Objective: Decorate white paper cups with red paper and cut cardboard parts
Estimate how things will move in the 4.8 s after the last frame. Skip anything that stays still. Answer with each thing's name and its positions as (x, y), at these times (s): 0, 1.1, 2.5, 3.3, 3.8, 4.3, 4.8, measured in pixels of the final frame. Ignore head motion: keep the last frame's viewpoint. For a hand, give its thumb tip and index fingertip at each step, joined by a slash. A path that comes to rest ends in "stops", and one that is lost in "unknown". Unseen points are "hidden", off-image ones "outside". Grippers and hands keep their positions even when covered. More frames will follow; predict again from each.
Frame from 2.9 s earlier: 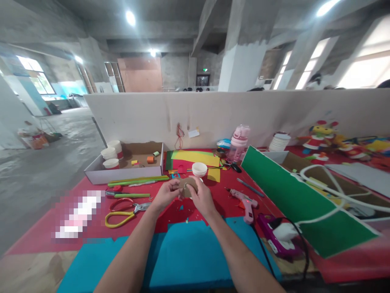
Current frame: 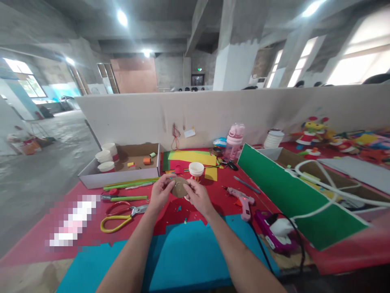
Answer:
left hand: (175, 181)/(176, 176) (179, 185)/(182, 184) (179, 187)/(177, 187) (171, 191)/(169, 189) (174, 191)/(171, 188) (178, 188)/(174, 186) (173, 192)/(168, 190)
right hand: (185, 184)/(183, 188) (183, 189)/(183, 190) (182, 190)/(179, 187) (176, 194)/(172, 192) (177, 193)/(173, 187) (180, 190)/(177, 188) (177, 193)/(174, 192)

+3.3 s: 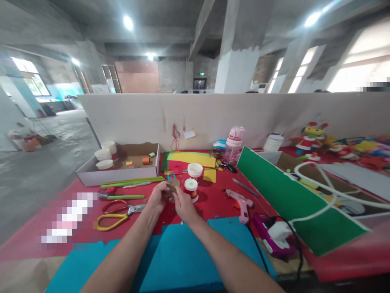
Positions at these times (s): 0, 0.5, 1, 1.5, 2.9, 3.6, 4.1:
brown and white cardboard disc: (173, 187) (172, 189) (175, 187) (173, 186) (180, 177) (184, 181) (180, 180)
left hand: (169, 190)/(167, 188) (171, 190)/(168, 187) (176, 188)/(172, 186) (171, 191)/(166, 189) (177, 183)/(175, 182) (181, 190)/(181, 188) (177, 183)/(175, 185)
right hand: (174, 193)/(169, 191) (175, 193)/(171, 187) (178, 190)/(175, 188) (175, 192)/(172, 191) (185, 183)/(185, 185) (185, 185)/(184, 186) (180, 188)/(180, 189)

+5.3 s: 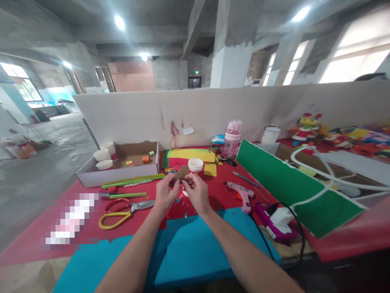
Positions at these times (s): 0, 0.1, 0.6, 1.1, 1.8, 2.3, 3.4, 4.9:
brown and white cardboard disc: (182, 173) (183, 173) (185, 175) (185, 175) (173, 174) (178, 177) (178, 180) (167, 179)
left hand: (179, 181)/(178, 185) (180, 183)/(179, 186) (182, 184)/(185, 183) (181, 180)/(181, 183) (167, 173)/(166, 176) (175, 175)/(172, 180) (175, 175)/(174, 171) (165, 170)/(163, 173)
right hand: (183, 180)/(183, 180) (184, 180)/(184, 179) (190, 180)/(186, 182) (190, 180)/(187, 182) (187, 176)/(188, 174) (182, 181)/(181, 181) (190, 179)/(182, 174) (200, 168)/(198, 175)

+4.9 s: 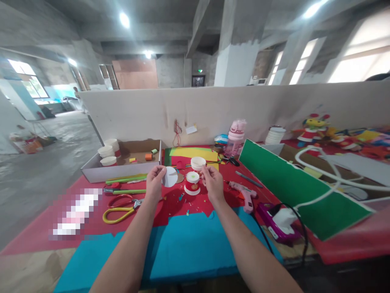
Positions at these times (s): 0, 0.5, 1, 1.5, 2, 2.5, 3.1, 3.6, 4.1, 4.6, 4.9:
brown and white cardboard disc: (169, 177) (180, 178) (184, 175) stops
left hand: (168, 168)/(166, 170) (176, 171)/(175, 171) (183, 178)/(185, 180) (181, 177)/(184, 178) (183, 178)/(186, 179) (183, 179)/(185, 181) (182, 178)/(183, 179) (182, 179)/(185, 179) (183, 179)/(184, 180) (182, 177)/(182, 177) (184, 177)/(184, 176)
right hand: (203, 166)/(201, 173) (182, 180)/(181, 181) (189, 175)/(186, 182) (188, 175)/(187, 182) (187, 181)/(185, 186) (186, 181)/(187, 188) (187, 180)/(186, 186) (188, 180)/(187, 186) (187, 181)/(186, 186) (189, 178)/(190, 185) (189, 178)/(189, 184)

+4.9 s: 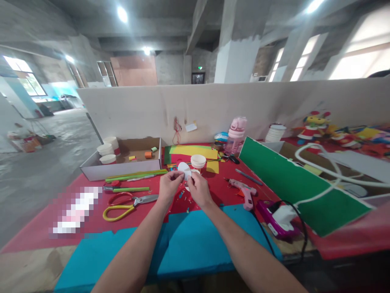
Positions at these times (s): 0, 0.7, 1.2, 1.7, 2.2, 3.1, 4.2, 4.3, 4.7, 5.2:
left hand: (183, 175)/(184, 174) (183, 178)/(185, 178) (182, 178)/(184, 178) (182, 177)/(182, 178) (182, 177)/(181, 178) (182, 175)/(181, 176) (184, 175)/(183, 174) (184, 175)/(183, 175) (182, 174)/(180, 177) (176, 174)/(176, 177)

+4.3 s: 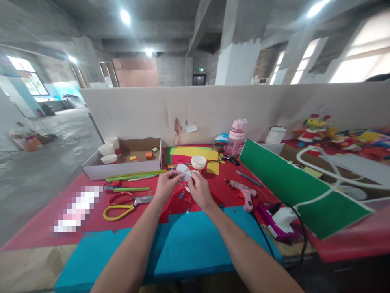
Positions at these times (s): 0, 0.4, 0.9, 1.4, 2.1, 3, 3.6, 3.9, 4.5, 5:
left hand: (184, 175)/(183, 176) (183, 174)/(180, 178) (177, 175)/(177, 177) (181, 172)/(181, 172) (181, 177)/(183, 178) (181, 176)/(182, 177) (176, 174)/(180, 171) (178, 170)/(178, 166) (181, 174)/(182, 173) (182, 176)/(185, 176)
right hand: (189, 177)/(188, 182) (189, 177)/(189, 184) (191, 173)/(187, 175) (190, 174)/(187, 179) (187, 178)/(186, 185) (189, 176)/(187, 181) (193, 172)/(190, 175) (190, 174)/(186, 174) (190, 176)/(187, 176) (189, 178)/(187, 182)

